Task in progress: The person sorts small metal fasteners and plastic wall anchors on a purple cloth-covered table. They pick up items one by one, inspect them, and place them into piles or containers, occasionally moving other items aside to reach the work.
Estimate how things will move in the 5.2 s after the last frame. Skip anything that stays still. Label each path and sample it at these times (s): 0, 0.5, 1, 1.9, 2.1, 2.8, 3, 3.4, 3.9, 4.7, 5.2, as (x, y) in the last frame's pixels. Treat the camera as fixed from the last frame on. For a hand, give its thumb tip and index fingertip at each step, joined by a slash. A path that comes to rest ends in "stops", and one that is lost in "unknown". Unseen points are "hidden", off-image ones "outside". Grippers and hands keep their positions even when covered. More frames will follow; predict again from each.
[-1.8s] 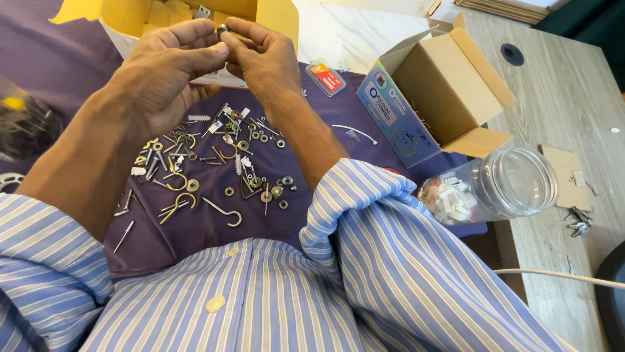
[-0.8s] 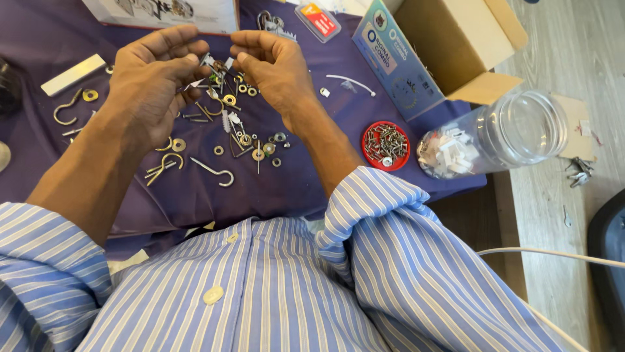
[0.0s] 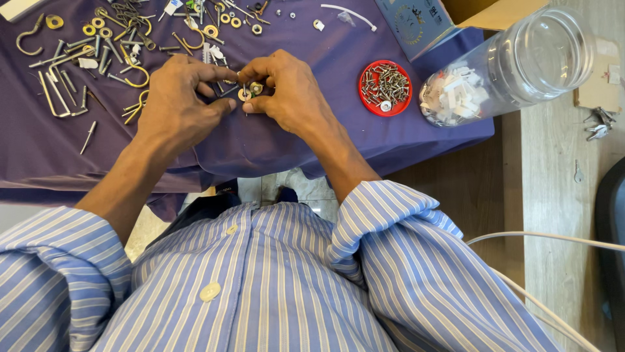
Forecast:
wide flat metal washer: (244, 95) (244, 95) (252, 89) (243, 84) (239, 79) (207, 65) (202, 61) (202, 58) outside hidden hidden
left hand: (232, 104)/(233, 74) (248, 98)/(245, 74) (249, 97)/(247, 73) (236, 89)/(238, 78) (235, 83)/(239, 70) (197, 51)/(213, 69) (190, 46)/(209, 69) (194, 53)/(204, 65) outside outside (188, 47)/(199, 10)
right hand: (245, 109)/(242, 76) (268, 80)/(258, 67) (267, 86)/(258, 62) (249, 92)/(250, 82) (245, 87)/(247, 77) (212, 75)/(212, 59) (206, 74)/(212, 58) (202, 75)/(207, 56) outside outside (271, 27)/(263, 3)

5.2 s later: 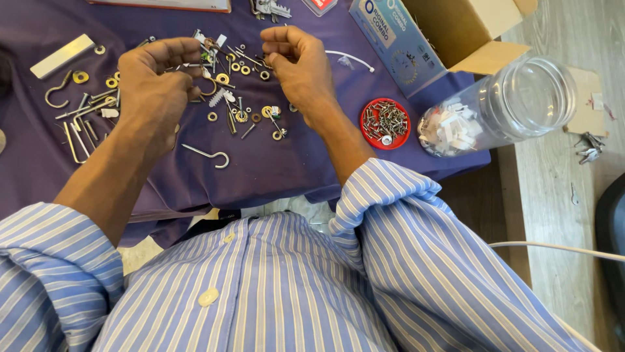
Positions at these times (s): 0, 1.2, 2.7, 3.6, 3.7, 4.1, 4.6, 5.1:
small silver ring washer: (265, 75) (251, 48) outside hidden hidden hidden hidden hidden
brass washer: (222, 79) (222, 79) (222, 79) (222, 79) (222, 79) (222, 80) (237, 68) (229, 73)
left hand: (191, 78)/(202, 45) (233, 120)/(233, 87) (215, 40)/outside (189, 84)/(190, 57) (193, 93)/(196, 67) (197, 97)/(205, 84) (201, 98)/(209, 87) (204, 101)/(212, 91)
right hand: (270, 56)/(262, 36) (267, 49)/(249, 54) outside (237, 73)/(230, 60) (228, 77)/(219, 61) (229, 90)/(226, 70) (238, 76)/(229, 63) (234, 79)/(239, 71)

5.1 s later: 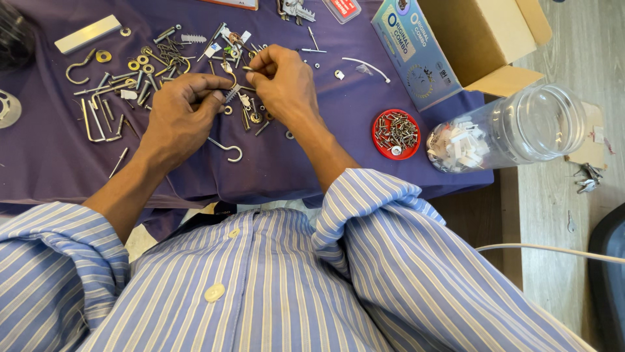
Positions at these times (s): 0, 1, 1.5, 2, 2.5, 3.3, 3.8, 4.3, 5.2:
bronze screw hook: (230, 81) (230, 81) (230, 81) (230, 81) (240, 86) (299, 70) (410, 75) (527, 96) hidden
left hand: (220, 94)/(229, 85) outside outside (222, 73)/(226, 58) (235, 79)/(240, 66) (284, 49)/(285, 60) (377, 53)/(372, 57) (484, 70)/(476, 61) (448, 78)/(454, 68)
right hand: (251, 76)/(257, 67) outside outside (238, 78)/(248, 73) (249, 86)/(257, 84) (292, 79)/(292, 58) (381, 73)/(372, 70) (488, 89)/(481, 81) (431, 84)/(438, 67)

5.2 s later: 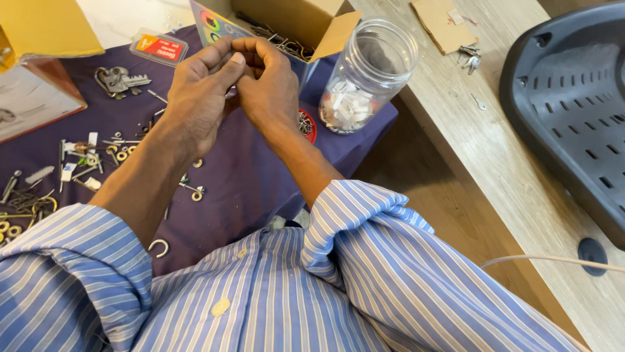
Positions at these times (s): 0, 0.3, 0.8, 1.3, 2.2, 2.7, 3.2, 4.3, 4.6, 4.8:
small metal cup hook: hidden hidden hidden hidden (58, 144) (129, 98) (259, 32) hidden hidden hidden
brass screw hook: (45, 204) (45, 204) (45, 204) (45, 204) (45, 204) (45, 204) (45, 204) (45, 204) (31, 209) (21, 212)
left hand: (240, 56)/(248, 40) (130, 107)/(124, 85) (39, 166)/(10, 139) (42, 194)/(20, 172) (38, 147)/(44, 141) (107, 95)/(116, 92) (253, 58)/(271, 43) (37, 126)/(57, 96) outside outside
right hand: (240, 67)/(236, 46) (181, 92)/(174, 80) (97, 145)/(81, 129) (91, 151)/(84, 137) (73, 135)/(73, 94) (139, 88)/(140, 90) (269, 42)/(271, 40) (61, 110)/(50, 95) outside outside

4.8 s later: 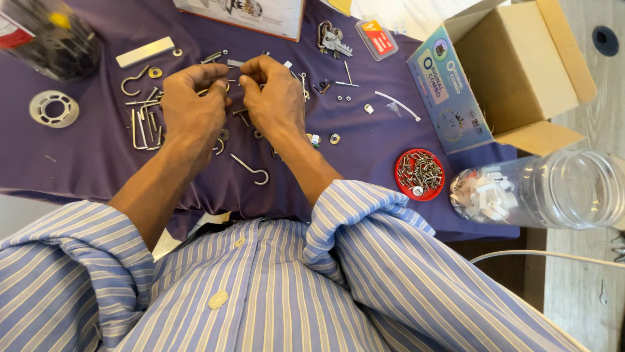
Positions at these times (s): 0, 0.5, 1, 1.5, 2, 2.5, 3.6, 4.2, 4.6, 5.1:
brass screw hook: (214, 94) (212, 94) (211, 94) (214, 67) (247, 68) (333, 26) hidden hidden hidden hidden
silver L-shaped screw hook: (144, 132) (144, 132) (144, 132) (144, 132) (144, 132) (144, 132) (144, 132) (144, 132) (144, 132) (154, 119)
left hand: (221, 83)/(227, 72) (190, 100)/(198, 84) (202, 103)/(196, 86) (207, 88)/(201, 78) (239, 61)/(252, 86) (326, 34)/(322, 73) (465, 80)/(472, 73) (298, 62)/(311, 50) (190, 78)/(190, 68) (180, 102)/(177, 96)
right hand: (242, 76)/(245, 68) (215, 94)/(223, 81) (212, 91)/(218, 84) (215, 63)/(221, 65) (263, 73)/(268, 66) (347, 54)/(332, 56) (480, 68)/(456, 73) (309, 50)/(305, 52) (220, 75)/(220, 72) (202, 100)/(193, 96)

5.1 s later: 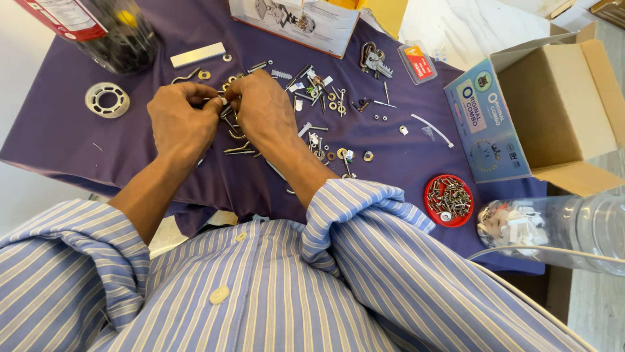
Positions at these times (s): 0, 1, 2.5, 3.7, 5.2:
silver L-shaped screw hook: (186, 118) (211, 91) hidden hidden hidden
left hand: (217, 100)/(214, 94) (207, 96)/(204, 83) (449, 128)/(485, 72) (440, 127)/(468, 68) (285, 120)/(284, 92)
right hand: (238, 99)/(229, 95) (237, 94)/(248, 99) (477, 70)/(477, 63) (456, 68)/(464, 55) (308, 78)/(321, 70)

